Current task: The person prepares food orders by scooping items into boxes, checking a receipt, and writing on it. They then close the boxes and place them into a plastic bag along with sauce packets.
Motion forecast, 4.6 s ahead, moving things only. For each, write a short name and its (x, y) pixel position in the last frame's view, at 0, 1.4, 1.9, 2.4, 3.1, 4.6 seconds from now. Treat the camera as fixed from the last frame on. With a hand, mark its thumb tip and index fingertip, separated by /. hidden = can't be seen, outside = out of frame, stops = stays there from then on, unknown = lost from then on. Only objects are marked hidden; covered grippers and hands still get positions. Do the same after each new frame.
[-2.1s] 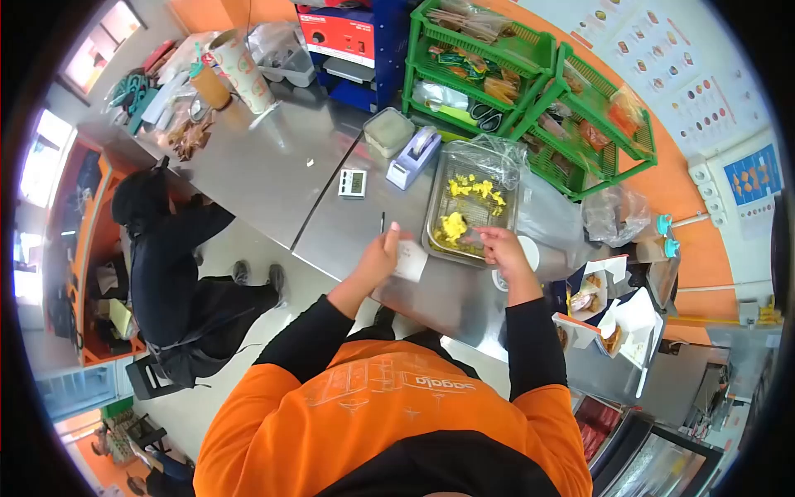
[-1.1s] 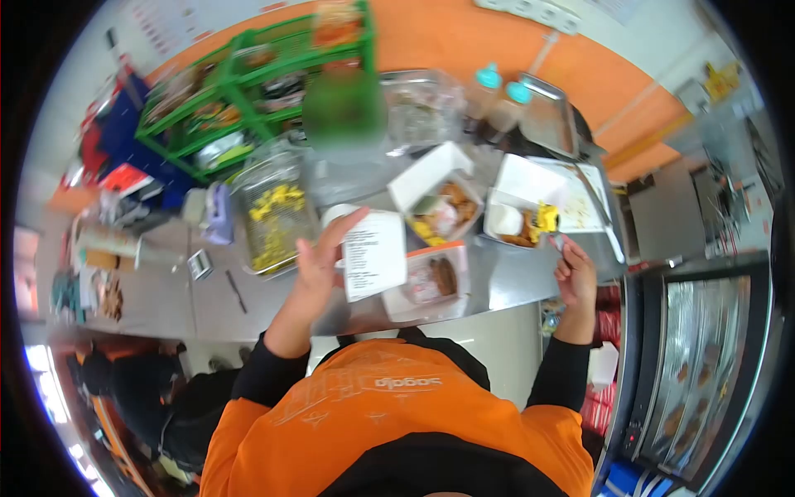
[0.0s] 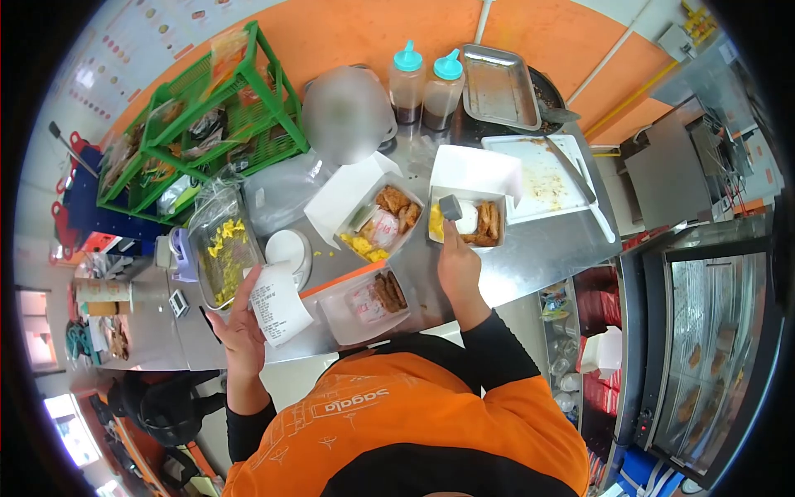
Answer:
white paper receipt: (278, 304) (113, 394) (115, 366) (136, 366) (218, 310) (290, 371)
metal serving scoop: (451, 209) (249, 268) (228, 258) stops
small green sauce packet: hidden hidden hidden (167, 159) (455, 203) (458, 159)
left hand: (203, 307)/(260, 269) (111, 427)/(116, 363) (105, 399)/(117, 348) (115, 396)/(132, 354) (158, 345)/(198, 288) (236, 434)/(254, 354)
right hand: (448, 246)/(449, 223) (233, 283)/(230, 272) (211, 177)/(204, 163) (174, 163)/(179, 160) (468, 201)/(462, 200) (466, 166)/(455, 158)

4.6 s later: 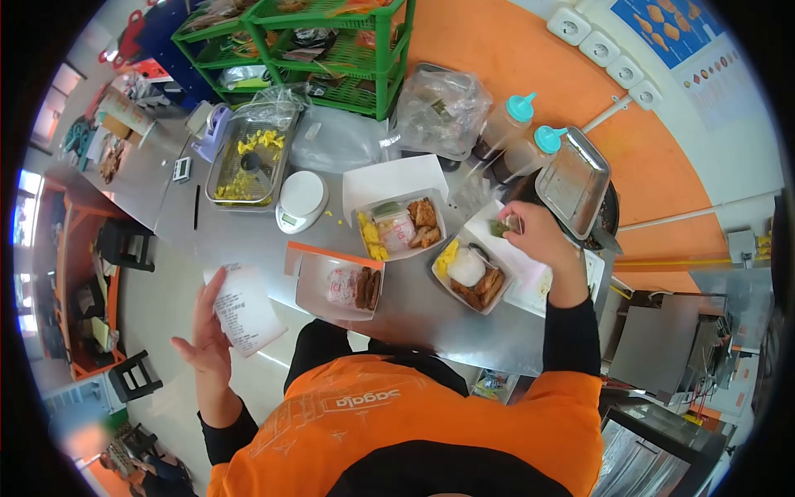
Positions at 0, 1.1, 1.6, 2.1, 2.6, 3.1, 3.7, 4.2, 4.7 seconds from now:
white paper receipt: (245, 311) (167, 351) (100, 285) (89, 263) (88, 251) (88, 242) (110, 218) (117, 211) (119, 211)
small green sauce packet: (504, 225) hidden hidden (454, 274) stops
left hand: (165, 337)/(222, 274) (123, 395)/(158, 308) (73, 305)/(115, 243) (64, 282)/(85, 237) (97, 285)/(79, 244) (95, 276)/(80, 232) (110, 238)/(100, 196) (116, 236)/(107, 197) (117, 236)/(109, 196)
right hand: (506, 235)/(503, 222) (417, 278)/(429, 240) (178, 295)/(171, 245) (113, 288)/(97, 242) (102, 281)/(84, 235) (101, 273)/(82, 226) (215, 84)/(222, 67) outside outside

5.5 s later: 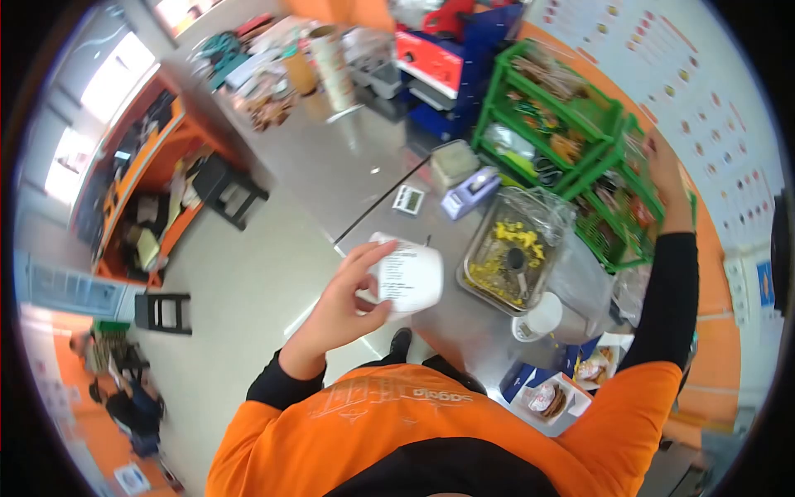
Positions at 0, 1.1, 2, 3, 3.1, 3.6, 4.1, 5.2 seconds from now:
white paper receipt: (407, 275) (415, 285) (439, 290) (485, 310) (474, 315) (466, 314) (459, 325) (326, 365)
clear packet of brown sauce: (637, 149) (642, 148) (562, 418) (528, 387) (528, 387) (528, 387) (528, 387) hidden
small clear packet of greens: hidden hidden hidden hidden hidden (648, 290) (566, 406) hidden
left hand: (385, 307)/(394, 245) (389, 315)/(400, 251) (410, 308)/(440, 255) (464, 333)/(483, 280) (458, 339)/(469, 285) (441, 336)/(460, 286) (429, 335)/(465, 293) (327, 373)/(323, 358)
right hand: (649, 146)/(650, 145) (660, 132)/(659, 132) (581, 412)/(581, 414) (644, 282)/(649, 280) (645, 279)/(653, 276) (652, 285)/(651, 285) (557, 417)/(566, 407) (407, 360)/(406, 356)

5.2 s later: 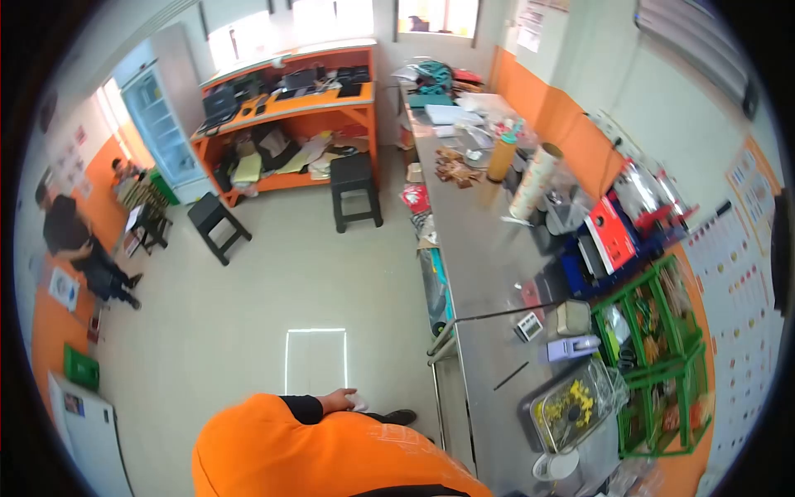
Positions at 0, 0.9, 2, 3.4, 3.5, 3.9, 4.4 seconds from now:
white paper receipt: (356, 401) (309, 252) (301, 121) (322, 124) (323, 123) (331, 122) (312, 130)
black smartphone: hidden hidden hidden hidden hidden (501, 57) (387, 50)
left hand: (354, 408)/(356, 393) (305, 262)/(303, 244) (300, 124)/(295, 121) (321, 125)/(316, 123) (322, 124)/(317, 122) (328, 123)/(326, 120) (310, 130)/(305, 130)
right hand: (432, 443)/(431, 439) (417, 235)/(419, 226) (496, 140)/(500, 146) (526, 155)/(535, 158) (531, 150)/(540, 151) (494, 65)/(504, 64) (402, 44)/(386, 47)

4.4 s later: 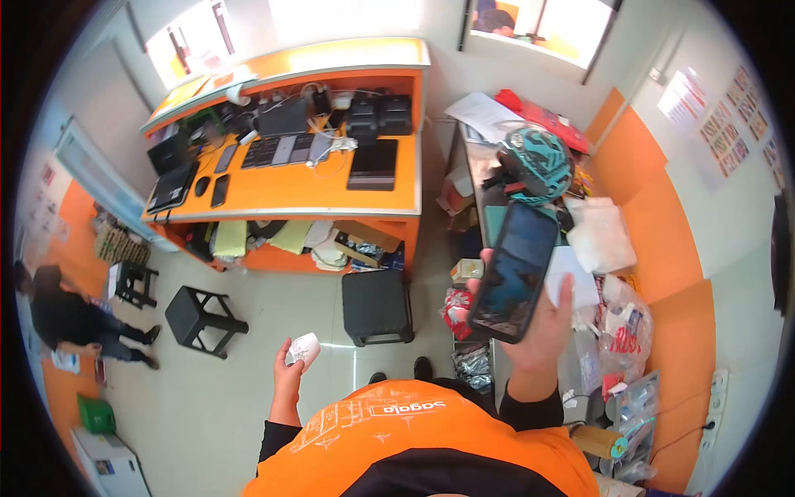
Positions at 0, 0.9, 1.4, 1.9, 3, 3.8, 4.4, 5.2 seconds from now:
white paper receipt: (303, 350) (241, 349) (240, 327) (208, 333) (199, 340) (201, 342) (193, 347) (167, 351)
black smartphone: (513, 271) (268, 326) (236, 367) (206, 377) (204, 383) (203, 385) (198, 389) (196, 390)
left hand: (301, 363)/(290, 339) (239, 369)/(239, 343) (184, 329)/(228, 318) (158, 336)/(202, 326) (158, 343)/(200, 333) (156, 343)/(196, 332) (154, 350)/(188, 342) (149, 377)/(181, 347)
right hand: (572, 270)/(513, 242) (299, 283)/(254, 308) (260, 339)/(246, 346) (403, 405)/(414, 400) (194, 410)/(187, 372) (233, 404)/(218, 347) (234, 373)/(233, 375) (197, 383)/(196, 374)

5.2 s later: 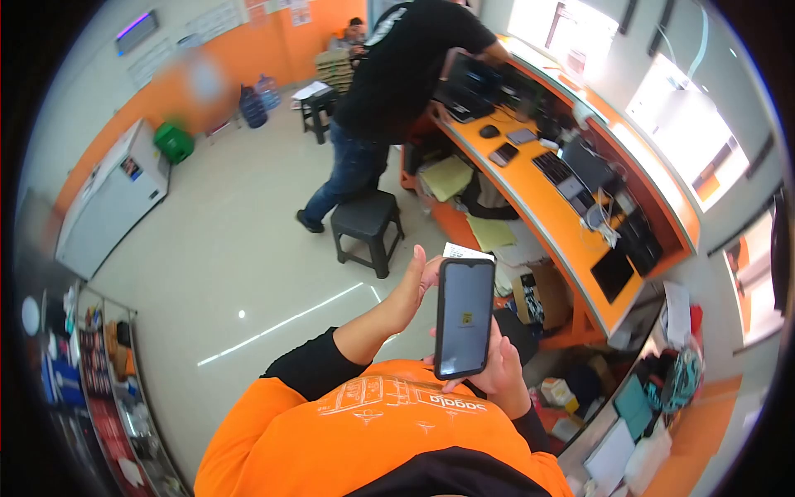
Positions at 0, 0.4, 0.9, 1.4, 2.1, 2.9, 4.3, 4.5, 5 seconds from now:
white paper receipt: (467, 252) (321, 292) (314, 388) (290, 417) (220, 433) (182, 394) (199, 402) (247, 414) hidden
black smartphone: (465, 318) (482, 261) (451, 235) (391, 249) (281, 261) (252, 157) (235, 138) (239, 136) (245, 113)
left hand: (416, 245)/(469, 261) (282, 300)/(321, 287) (288, 409)/(308, 383) (264, 443)/(282, 414) (217, 439)/(212, 428) (188, 400)/(175, 392) (202, 401)/(192, 407) (246, 415)/(241, 423) (244, 382)/(241, 385)
right hand: (513, 332)/(462, 298) (526, 266)/(479, 248) (493, 227)/(448, 221) (431, 241)/(387, 232) (306, 261)/(285, 245) (264, 151)/(255, 151) (244, 130)/(237, 134) (247, 129)/(240, 134) (252, 107)/(245, 113)

